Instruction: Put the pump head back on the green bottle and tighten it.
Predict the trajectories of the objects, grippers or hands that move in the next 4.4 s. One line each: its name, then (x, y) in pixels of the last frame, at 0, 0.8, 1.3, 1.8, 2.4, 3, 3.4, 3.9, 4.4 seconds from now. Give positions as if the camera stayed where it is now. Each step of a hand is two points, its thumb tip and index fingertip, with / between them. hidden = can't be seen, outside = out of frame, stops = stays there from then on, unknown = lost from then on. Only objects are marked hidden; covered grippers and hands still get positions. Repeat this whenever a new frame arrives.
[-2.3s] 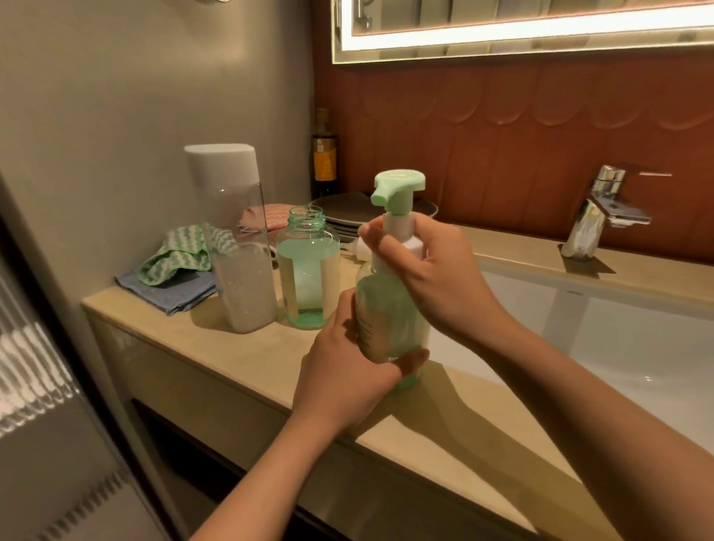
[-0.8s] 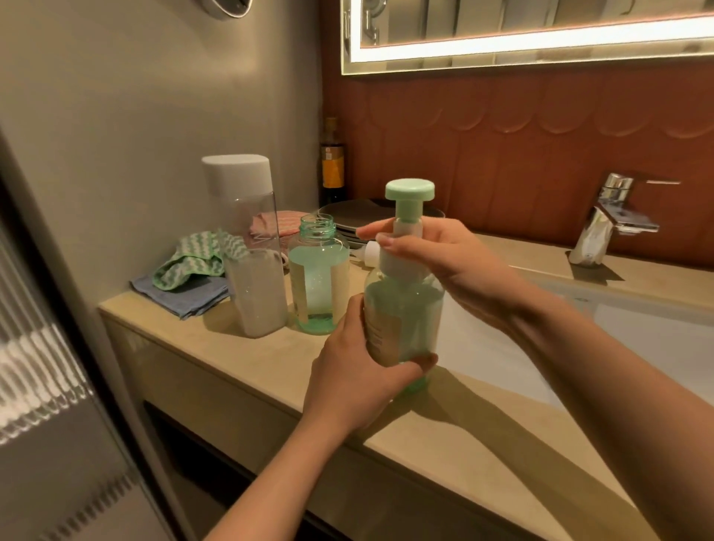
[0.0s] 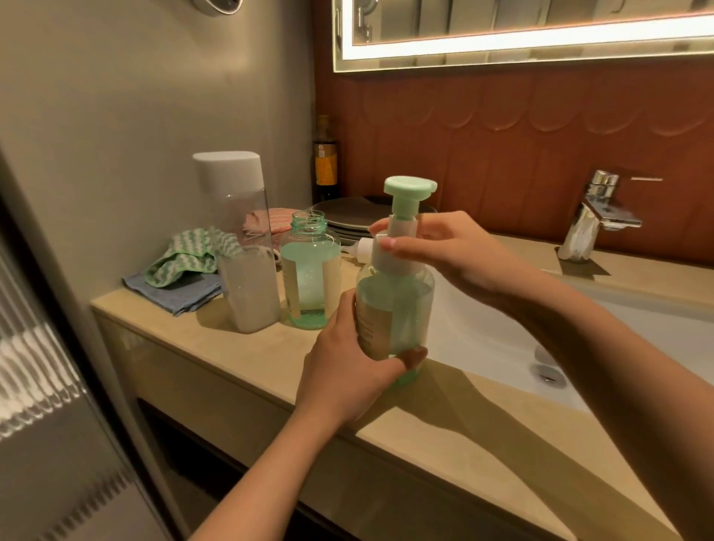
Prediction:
left hand: (427, 352)/(376, 296) (426, 355)/(376, 293) (425, 357)/(378, 292) (424, 355)/(377, 296) (427, 354)/(377, 296) (424, 352)/(384, 294) (431, 336)/(391, 277) (439, 332)/(387, 265) (443, 335)/(386, 267)
right hand: (375, 246)/(368, 240) (352, 232)/(343, 218) (362, 252)/(380, 235) (401, 217)/(409, 226) (362, 247)/(363, 242) (367, 254)/(360, 243) (368, 253)/(363, 245) (362, 239)/(371, 246) (369, 245)/(387, 240)

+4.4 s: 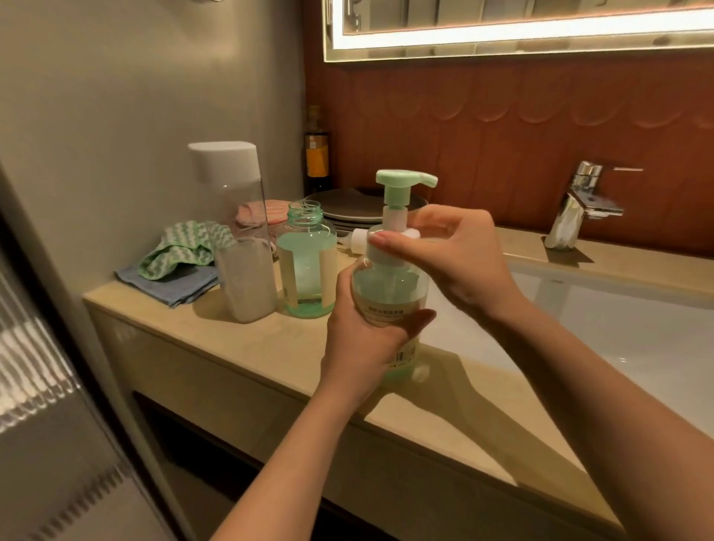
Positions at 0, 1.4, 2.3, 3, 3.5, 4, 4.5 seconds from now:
green soap bottle: (389, 312) (391, 308) (391, 311) (392, 309) (387, 305) (385, 299) (364, 255)
green pump head with white collar: (395, 214) (397, 215) (395, 217) (398, 219) (393, 218) (392, 210) (366, 182)
left hand: (439, 319)/(383, 255) (442, 320)/(381, 260) (433, 318)/(382, 263) (432, 322)/(384, 261) (439, 313)/(378, 253) (398, 350)/(354, 272) (350, 323)/(341, 296)
right hand: (368, 233)/(385, 229) (361, 243)/(364, 232) (348, 248)/(381, 224) (362, 255)/(382, 229) (356, 247)/(384, 229) (360, 298)/(389, 252) (339, 251)/(365, 226)

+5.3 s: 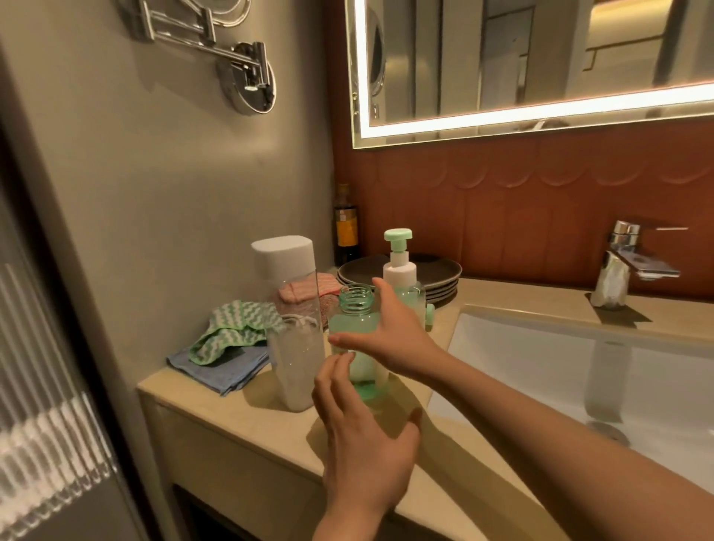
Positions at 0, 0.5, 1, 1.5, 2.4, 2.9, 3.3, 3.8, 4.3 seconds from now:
green soap bottle: (359, 346) (385, 372) (408, 380) (408, 383) (405, 378) (410, 382) (418, 392) stops
green pump head with white collar: (428, 316) (428, 316) (428, 316) (431, 317) (556, 151) (495, 200) (464, 308) (458, 330) (473, 343)
left hand: (420, 406)/(351, 347) (430, 410)/(351, 348) (454, 427)/(385, 367) (452, 431)/(388, 373) (456, 431)/(389, 377) (458, 441)/(396, 385) (464, 457)/(400, 382) (467, 457)/(401, 385) (463, 450)/(402, 382)
right hand: (329, 335)/(369, 272) (358, 376)/(385, 293) (428, 331)/(450, 294) (424, 319)/(427, 301) (536, 94)/(504, 112) (476, 129)/(450, 140) (416, 241)/(395, 230) (402, 276)/(385, 262) (425, 309)/(398, 279)

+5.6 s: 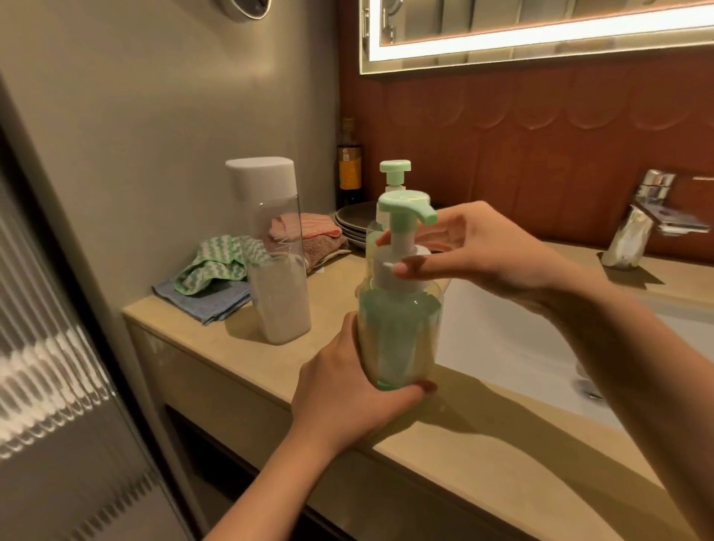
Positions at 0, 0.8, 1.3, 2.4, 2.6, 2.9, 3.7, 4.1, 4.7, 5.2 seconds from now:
green soap bottle: (398, 332) (399, 331) (397, 332) (396, 331) (396, 331) (396, 333) (391, 327) (368, 310) (345, 289) (344, 297)
green pump head with white collar: (403, 241) (402, 241) (401, 241) (400, 242) (400, 243) (401, 242) (393, 239) (369, 230) (342, 214) (340, 214)
left hand: (432, 386)/(379, 313) (436, 385)/(383, 324) (438, 386)/(381, 319) (431, 382)/(376, 314) (429, 385)/(376, 320) (434, 389)/(379, 321) (427, 375)/(377, 313) (401, 346)/(334, 293) (366, 316)/(305, 282) (371, 329)/(288, 278)
right hand: (396, 272)/(375, 246) (396, 274)/(380, 249) (384, 245)/(371, 208) (394, 277)/(370, 252) (379, 284)/(374, 261) (383, 285)/(366, 238) (388, 274)/(372, 234) (353, 261)/(345, 231) (321, 244)/(333, 216) (371, 265)/(385, 224)

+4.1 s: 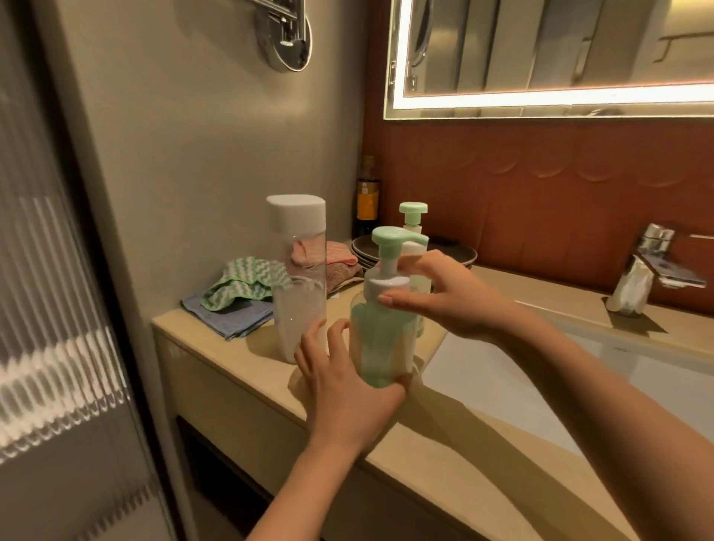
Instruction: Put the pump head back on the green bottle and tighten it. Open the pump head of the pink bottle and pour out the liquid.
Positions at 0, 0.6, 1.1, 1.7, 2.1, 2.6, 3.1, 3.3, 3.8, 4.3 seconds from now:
green soap bottle: (383, 338) (360, 316) (360, 324) (358, 328) (358, 328) hidden hidden hidden hidden hidden
green pump head with white collar: (388, 265) (363, 248) (362, 249) (361, 249) (361, 249) hidden hidden hidden hidden hidden
left hand: (411, 374)/(352, 319) (379, 343)/(324, 306) (383, 356)/(310, 302) (574, 474)/(530, 370) outside unknown
right hand: (373, 293)/(366, 265) (343, 274)/(355, 249) (388, 297)/(402, 259) outside/(687, 454) unknown

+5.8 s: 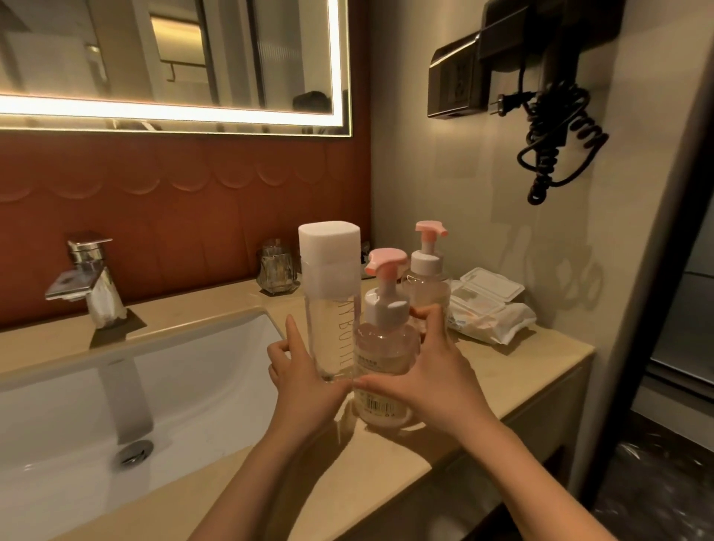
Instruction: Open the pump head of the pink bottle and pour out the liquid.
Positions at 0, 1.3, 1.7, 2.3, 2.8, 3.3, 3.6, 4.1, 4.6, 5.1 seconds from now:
tall clear bottle with white cap: (332, 301) (328, 253) stops
pink soap bottle: (386, 368) (324, 396) (323, 395) (324, 393) (320, 407) (327, 414) (326, 413) stops
pink pump head with white collar: (386, 287) (314, 306) (313, 307) (313, 307) (302, 318) (302, 324) (303, 321) (302, 318) stops
pink soap bottle with pump: (426, 287) (420, 300) (404, 328) (370, 355) stops
left hand: (369, 367)/(292, 307) (354, 430)/(284, 333) (352, 428)/(286, 334) (356, 436)/(292, 335) (366, 427)/(317, 350) (363, 454)/(324, 389) (361, 451)/(323, 383) (362, 451)/(321, 384) (365, 441)/(321, 383) (363, 444)/(322, 376)
right hand: (349, 381)/(402, 311) (398, 308)/(452, 267) (390, 338)/(442, 282) (407, 310)/(461, 272) (243, 349)/(309, 299) (276, 360)/(278, 311) (268, 361)/(303, 309) (264, 357)/(314, 300) (245, 357)/(305, 290) (255, 352)/(309, 267)

